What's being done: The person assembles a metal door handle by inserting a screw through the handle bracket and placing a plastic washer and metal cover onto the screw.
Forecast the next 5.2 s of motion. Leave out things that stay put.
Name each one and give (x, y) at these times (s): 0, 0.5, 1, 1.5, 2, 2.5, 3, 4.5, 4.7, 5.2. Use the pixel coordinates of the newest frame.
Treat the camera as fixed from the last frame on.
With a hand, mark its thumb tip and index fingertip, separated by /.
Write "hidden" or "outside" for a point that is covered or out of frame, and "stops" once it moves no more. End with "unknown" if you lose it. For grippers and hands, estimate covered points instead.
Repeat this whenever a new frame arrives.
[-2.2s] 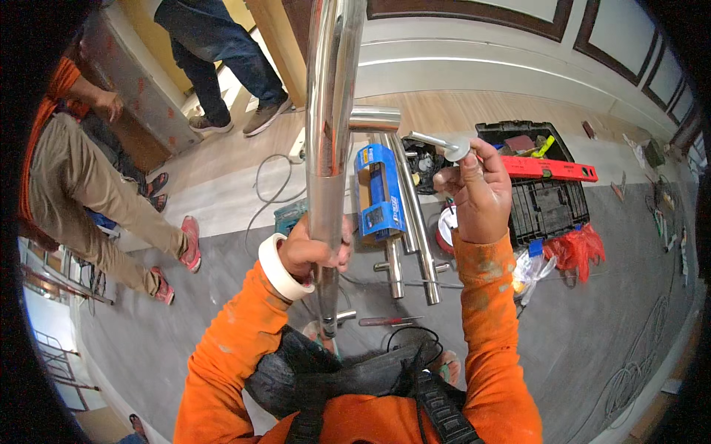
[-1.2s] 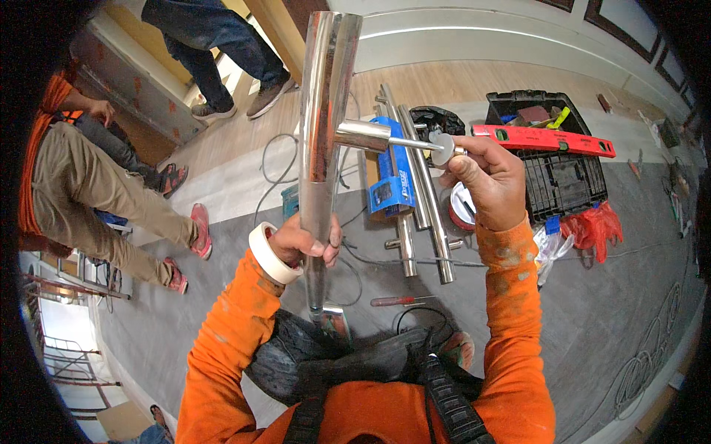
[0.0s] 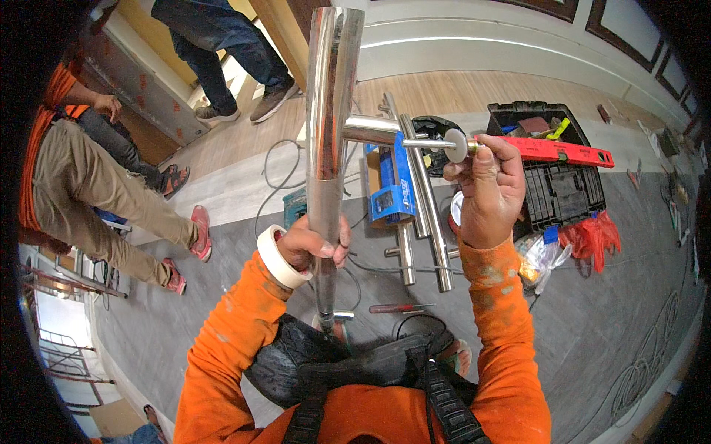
long screw with metal head: (435, 143) (436, 142) (434, 144) (431, 145) (431, 148) (433, 150) (414, 152) (436, 146) (438, 144) (441, 142)
translucent plastic washer: (455, 144) (451, 144) (447, 148) (448, 149) (449, 151) (453, 153) (436, 158) (456, 154) (458, 153) (460, 150)
left hand: (325, 252)/(343, 240) (335, 255)/(349, 241) (335, 256)/(349, 240) (332, 254)/(344, 242) (330, 256)/(343, 241) (329, 259)/(344, 245) (308, 259)/(332, 247) (319, 243)/(342, 231) (319, 243)/(342, 231) (323, 242)/(345, 226)
right hand: (482, 151)/(480, 139) (477, 149)/(473, 141) (477, 147)/(461, 151) (476, 132)/(453, 154) (475, 127)/(461, 163) (485, 127)/(461, 166) (475, 128)/(446, 171) (484, 135)/(462, 168) (489, 136)/(467, 164) (488, 131)/(467, 160)

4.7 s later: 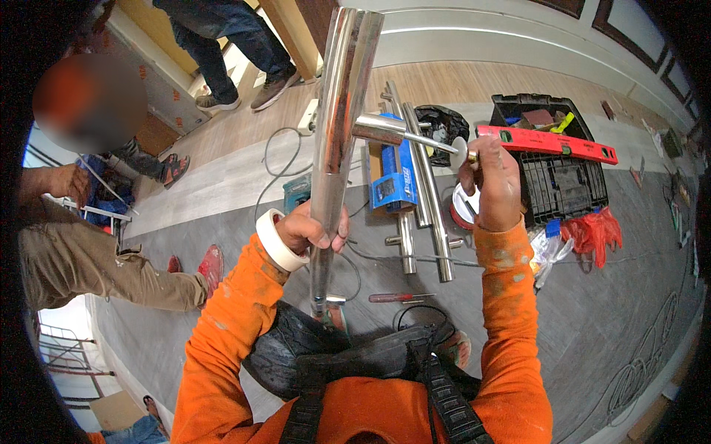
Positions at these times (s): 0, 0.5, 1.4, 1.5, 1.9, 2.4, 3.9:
long steel door handle: (329, 183) (333, 181) (326, 134) (323, 122) (282, 86) (283, 103) (178, 208)
long screw with metal head: (438, 144) (440, 142) (452, 80) (447, 63) hidden hidden (204, 110)
translucent plastic washer: (458, 153) (459, 150) (473, 89) (468, 70) hidden hidden (213, 94)
left hand: (318, 243)/(342, 231) (323, 242)/(345, 226) (323, 197)/(344, 180) (329, 183)/(344, 166) (328, 107)/(315, 95) (324, 117)/(309, 120) (239, 224)/(224, 202)
right hand: (488, 136)/(467, 164) (487, 131)/(466, 160) (502, 83)/(481, 104) (503, 75)/(482, 87) (490, 65)/(486, 82) (424, 132)/(436, 120) (463, 38)/(467, 36)

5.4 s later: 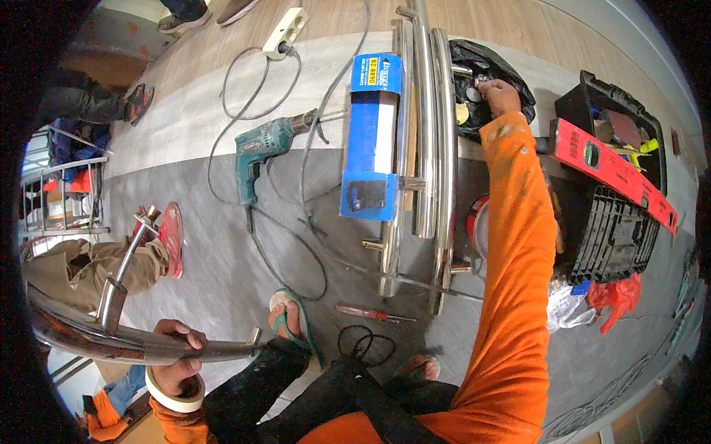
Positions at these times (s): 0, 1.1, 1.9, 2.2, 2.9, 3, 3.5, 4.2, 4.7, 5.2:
long steel door handle: (139, 346) (141, 374) (143, 381) (145, 382) (149, 362) (146, 361) (144, 379) (174, 402) (175, 382) (171, 377)
long screw with metal head: (134, 241) (127, 270) (127, 282) (127, 282) (153, 278) (153, 284) (144, 365) hidden hidden hidden
translucent plastic washer: (147, 223) (137, 243) (135, 256) (137, 255) (159, 258) (159, 268) hidden hidden hidden hidden
round metal cover: hidden (492, 95) (487, 95) (488, 95) (483, 98) (479, 104) (396, 155) hidden hidden hidden
left hand: (196, 365)/(182, 329) (198, 389)/(179, 352) (199, 395)/(179, 358) (202, 396)/(182, 361) (212, 408)/(192, 371) (214, 412)/(193, 374) (208, 428)/(191, 407) (237, 434)/(200, 393) (225, 414)/(213, 391) (209, 407)/(205, 384)
right hand: (478, 85)/(480, 83) (496, 100)/(498, 85) (493, 95)/(494, 87) (493, 92)/(494, 88) (498, 78)/(496, 93) (489, 76)/(488, 95) (389, 112)/(386, 129) (204, 266)/(220, 263) (177, 267)/(193, 271) (203, 234)/(224, 254)

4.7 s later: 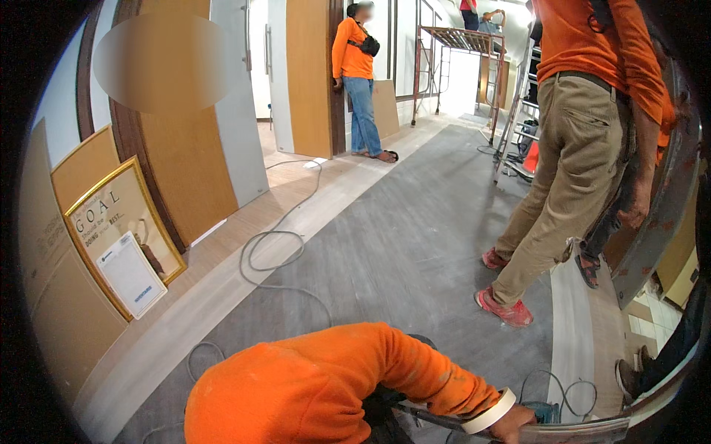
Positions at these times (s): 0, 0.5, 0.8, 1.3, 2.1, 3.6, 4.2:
long steel door handle: (539, 432) (523, 401) (545, 395) (533, 390) stops
left hand: outside (495, 426)/(500, 420) (517, 413)/(515, 412) (526, 411)/(518, 410) (523, 418)/(520, 414) (537, 388)/(553, 416) (537, 389)/(552, 411)
right hand: outside outside outside outside outside outside outside/(552, 442)

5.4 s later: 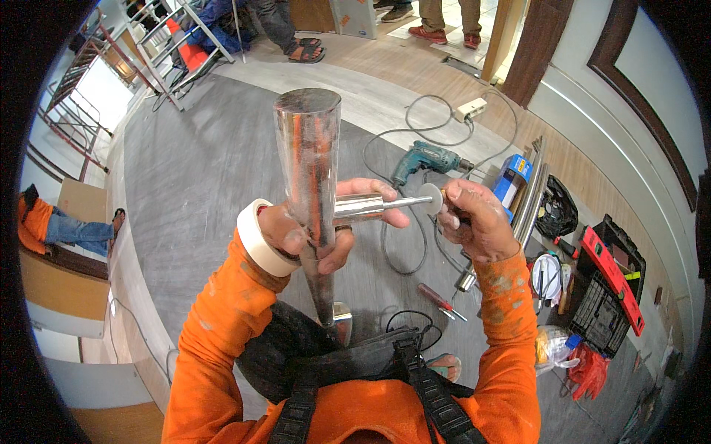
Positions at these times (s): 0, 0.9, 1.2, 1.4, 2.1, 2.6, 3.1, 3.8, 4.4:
long screw with metal head: (413, 201) (408, 204) (406, 203) (407, 201) (387, 204) (427, 223) (429, 249) (432, 252) (459, 261)
translucent plastic washer: (431, 200) (435, 203) (431, 201) (432, 199) hidden hidden hidden hidden (437, 254)
left hand: (290, 242)/(388, 192) (289, 245)/(384, 190) (289, 243)/(384, 188) (287, 242)/(385, 189) (284, 241)/(380, 192) (266, 236)/(365, 169) (263, 244)/(363, 178) (255, 243)/(362, 183) (292, 225)/(365, 161)
right hand: (454, 186)/(444, 206) (446, 188)/(439, 216) (444, 195)/(432, 201) (447, 198)/(435, 195) (401, 220)/(405, 199) (425, 239)/(427, 231) (431, 258)/(434, 252) (433, 259)/(438, 250) (452, 266)/(451, 264)

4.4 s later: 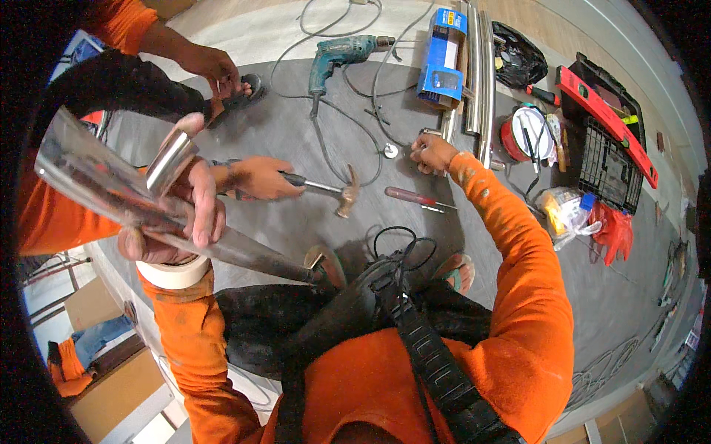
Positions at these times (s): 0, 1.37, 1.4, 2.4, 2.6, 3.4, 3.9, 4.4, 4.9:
long steel door handle: (172, 228) (177, 230) (181, 224) (213, 168) (203, 165) (174, 181) (172, 190) (184, 184) (176, 193)
translucent plastic washer: (391, 150) (391, 150) (391, 150) (393, 149) (387, 137) (254, 119) (184, 154) (187, 143) (236, 114)
round metal cover: hidden hidden hidden (408, 150) (396, 149) (283, 144) (216, 174) (230, 154) (241, 140)
left hand: (130, 260)/(195, 115) (83, 218)/(112, 150) (87, 210)/(118, 143) (234, 165)/(239, 132) (227, 164)/(233, 136) (160, 183)/(194, 136) (120, 177)/(182, 138) (134, 163)/(175, 122) (120, 184)/(176, 134)
right hand: (414, 156)/(412, 153) (417, 146)/(414, 147) (418, 147)/(415, 147) (397, 132)/(397, 146) (391, 121)/(378, 128) (261, 118)/(256, 125) (180, 143)/(182, 152) (183, 140)/(192, 144) (242, 97)/(228, 112)

